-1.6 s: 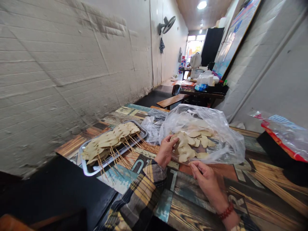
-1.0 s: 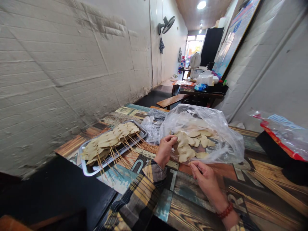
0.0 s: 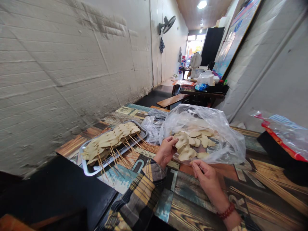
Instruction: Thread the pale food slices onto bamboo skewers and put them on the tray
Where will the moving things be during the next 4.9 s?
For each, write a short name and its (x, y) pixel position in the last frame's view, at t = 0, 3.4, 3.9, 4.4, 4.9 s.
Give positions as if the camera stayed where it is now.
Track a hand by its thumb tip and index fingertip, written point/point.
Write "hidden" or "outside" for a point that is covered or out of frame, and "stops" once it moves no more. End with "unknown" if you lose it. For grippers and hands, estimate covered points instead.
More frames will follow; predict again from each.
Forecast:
bamboo skewer with pale slices: (188, 156) (126, 142) (126, 142) hidden hidden
pale food slice: (180, 141) (118, 132) (118, 132) hidden hidden
right hand: (192, 163)/(191, 169) (132, 146)/(132, 148) (196, 165)/(196, 159) (265, 178)/(254, 171) (246, 191)/(243, 188)

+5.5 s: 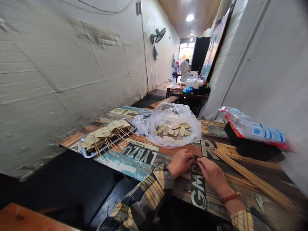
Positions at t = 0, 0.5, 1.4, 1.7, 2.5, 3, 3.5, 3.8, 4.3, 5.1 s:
bamboo skewer: (196, 158) (193, 159) (174, 155) (172, 155) (183, 153) (188, 152) (183, 147) (185, 145) (188, 145) (186, 142)
pale food slice: hidden hidden hidden hidden (163, 131) (164, 132) (166, 131) (173, 132) (178, 138) (173, 134)
left hand: (195, 159)/(194, 163) (192, 162)/(192, 162) (148, 154)/(146, 160) (164, 163)/(163, 167) (167, 139)/(167, 137) (168, 133)/(165, 133) (169, 132)/(168, 132) (172, 132)/(171, 133) (177, 138)/(178, 135) (175, 134)/(173, 134)
right hand: (199, 163)/(196, 164) (198, 165)/(196, 165) (198, 158)/(194, 154) (189, 140)/(186, 138) unknown

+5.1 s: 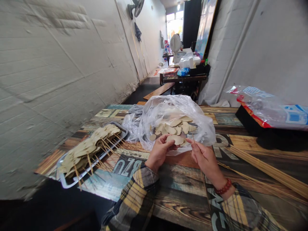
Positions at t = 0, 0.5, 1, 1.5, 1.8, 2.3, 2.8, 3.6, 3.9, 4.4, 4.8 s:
bamboo skewer: (201, 168) (189, 165) (188, 165) (189, 163) (189, 163) (189, 164) (188, 162) (188, 161) stops
right hand: (192, 144)/(185, 141) (182, 155)/(175, 156) (182, 156)/(175, 151) (183, 155)/(176, 150) (183, 154)/(176, 151) (183, 154)/(177, 155) (182, 156)/(178, 158) (183, 155)/(179, 158) stops

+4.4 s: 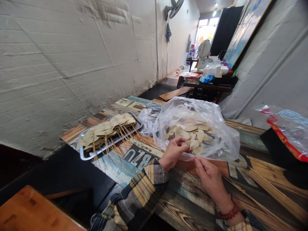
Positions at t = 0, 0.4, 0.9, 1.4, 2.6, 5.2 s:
pale food slice: (192, 144) (192, 144) (193, 144) (196, 146) (196, 149) (198, 152)
left hand: (193, 146)/(188, 143) (192, 144)/(187, 143) (193, 146)/(187, 145) (196, 148)/(191, 147) (198, 148)/(194, 157) (189, 141)/(185, 134)

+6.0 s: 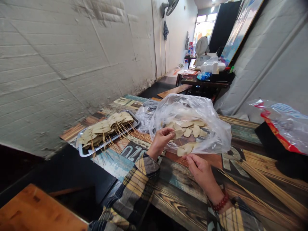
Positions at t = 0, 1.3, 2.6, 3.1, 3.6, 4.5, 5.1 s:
pale food slice: (177, 133) (181, 138) (177, 137) (181, 139) (180, 139) (183, 139) (181, 136)
left hand: (177, 134)/(176, 133) (183, 140)/(182, 138) (178, 136)/(175, 136) (181, 138)/(178, 139) (179, 137)/(177, 137) (184, 139)/(181, 138) (182, 138)/(179, 138)

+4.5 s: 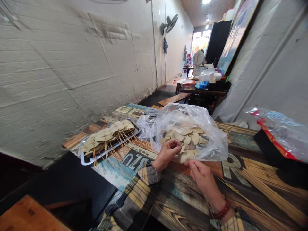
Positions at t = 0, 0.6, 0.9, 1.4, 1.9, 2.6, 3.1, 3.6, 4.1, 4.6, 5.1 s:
bamboo skewer: (186, 161) (186, 161) (185, 161) (186, 160) (185, 161) (187, 161) (188, 161) (194, 158) (201, 153) stops
pale food slice: (185, 154) (184, 153) (183, 152) (182, 153) (183, 153) (183, 152) (187, 157) (192, 154) (197, 150) (199, 149) (199, 148)
pale food slice: (183, 147) (181, 144) (180, 142) (181, 141) (180, 143) (181, 143) (186, 148) (187, 147) (196, 143) (198, 142) (199, 141)
left hand: (184, 146)/(181, 146) (181, 145)/(179, 145) (180, 144)/(179, 145) (181, 145)/(181, 143) (180, 143)/(180, 146) (181, 143)/(181, 147) (187, 148)/(188, 151) (187, 150)/(186, 145) (173, 139)/(172, 138) (178, 139)/(179, 137) (178, 137)/(179, 138)

